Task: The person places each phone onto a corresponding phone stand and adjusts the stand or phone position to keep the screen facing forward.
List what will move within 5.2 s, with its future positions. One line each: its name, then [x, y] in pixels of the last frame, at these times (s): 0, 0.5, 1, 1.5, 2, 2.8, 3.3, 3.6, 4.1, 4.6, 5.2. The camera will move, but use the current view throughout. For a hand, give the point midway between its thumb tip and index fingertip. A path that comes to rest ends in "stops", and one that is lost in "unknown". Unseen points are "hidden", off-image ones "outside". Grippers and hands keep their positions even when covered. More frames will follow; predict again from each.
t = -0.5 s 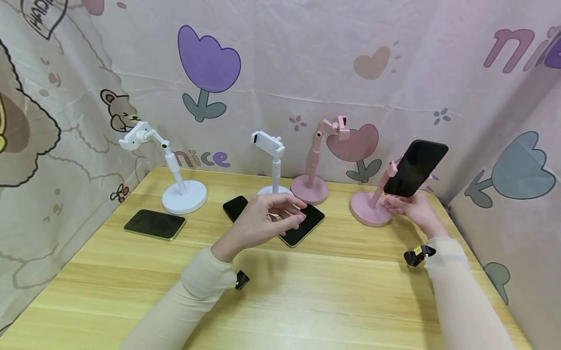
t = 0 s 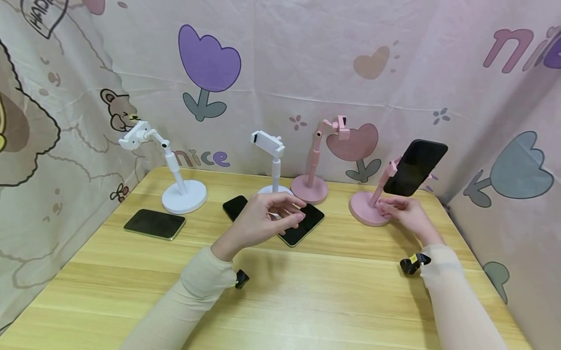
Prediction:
pink phone stand: [314, 162] [314, 162] [314, 162] [314, 162] [314, 162] [314, 162] [314, 162] [311, 161] [313, 162] [319, 165] [324, 170]
left hand: [299, 216] [296, 213] [293, 211] [285, 208] [279, 208] [276, 215] [273, 215] stops
right hand: [378, 205] [369, 208] [359, 207] [344, 202] [332, 191] [321, 152] [314, 146] [311, 149] [311, 152] [315, 156] [321, 162]

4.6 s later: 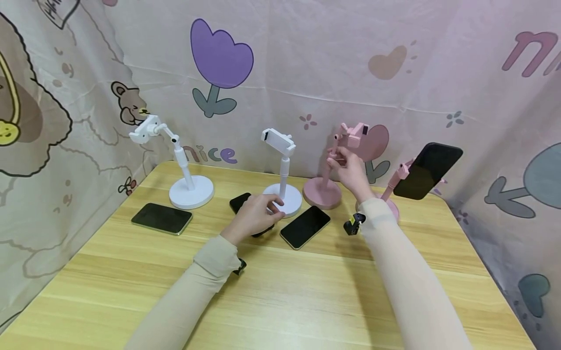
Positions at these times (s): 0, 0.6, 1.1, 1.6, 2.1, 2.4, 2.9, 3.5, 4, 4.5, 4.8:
pink phone stand: [330, 165] [335, 170] [337, 175] [340, 183] [342, 191] [344, 194] [338, 200] [335, 199] [334, 195] stops
black phone with pale green edges: [305, 227] [302, 230] [301, 232] [296, 239] [292, 243] [290, 245] [283, 249] stops
right hand: [325, 155] [330, 162] [333, 167] [334, 176] [339, 185] [340, 190] [333, 194] [329, 194] [329, 190] [329, 189] [335, 201]

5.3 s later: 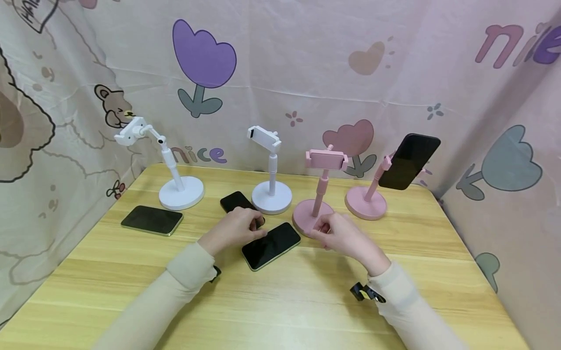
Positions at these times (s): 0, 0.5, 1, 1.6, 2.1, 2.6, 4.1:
black phone with pale green edges: [271, 246] [271, 245] [271, 248] [277, 255] [278, 254] [273, 254] [270, 250]
left hand: [258, 232] [252, 244] [252, 252] [255, 267] [254, 271] [243, 244] [240, 221]
right hand: [307, 237] [291, 253] [290, 249] [286, 244] [276, 243] [261, 243] [252, 235]

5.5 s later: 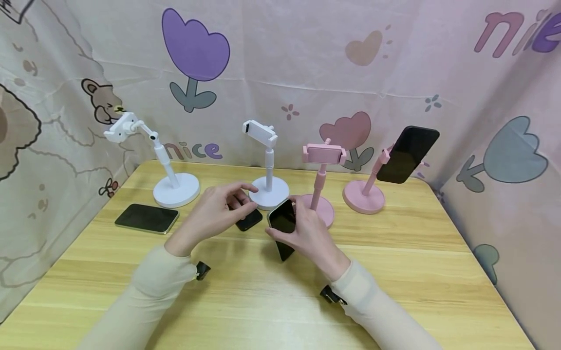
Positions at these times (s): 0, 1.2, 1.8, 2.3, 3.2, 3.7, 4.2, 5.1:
black phone with pale green edges: [285, 230] [319, 202] [332, 191] [349, 174] [365, 136] [371, 121] [365, 110] [346, 120]
left hand: [250, 201] [281, 180] [292, 166] [301, 157] stops
right hand: [271, 215] [313, 188] [329, 175] [348, 153] [370, 110] [373, 93] [370, 81] [346, 92]

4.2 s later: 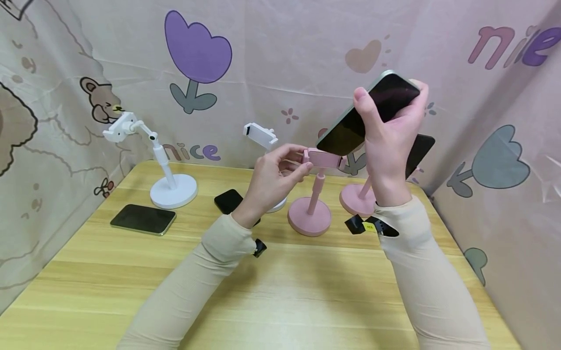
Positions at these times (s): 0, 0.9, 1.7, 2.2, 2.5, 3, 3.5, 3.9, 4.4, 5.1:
black phone with pale green edges: [366, 116] [348, 125] [343, 126] [341, 128] [340, 129] [334, 134] [330, 135] [332, 135] [329, 144] [327, 157]
right hand: [372, 87] [348, 98] [341, 103] [336, 104] [333, 104] [325, 112] [329, 106] [336, 103] [332, 116] [331, 133]

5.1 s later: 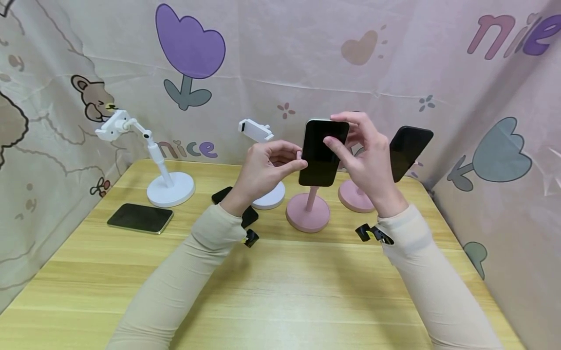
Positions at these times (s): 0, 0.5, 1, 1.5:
right hand: [326, 128] [324, 132] [327, 131] [349, 136]

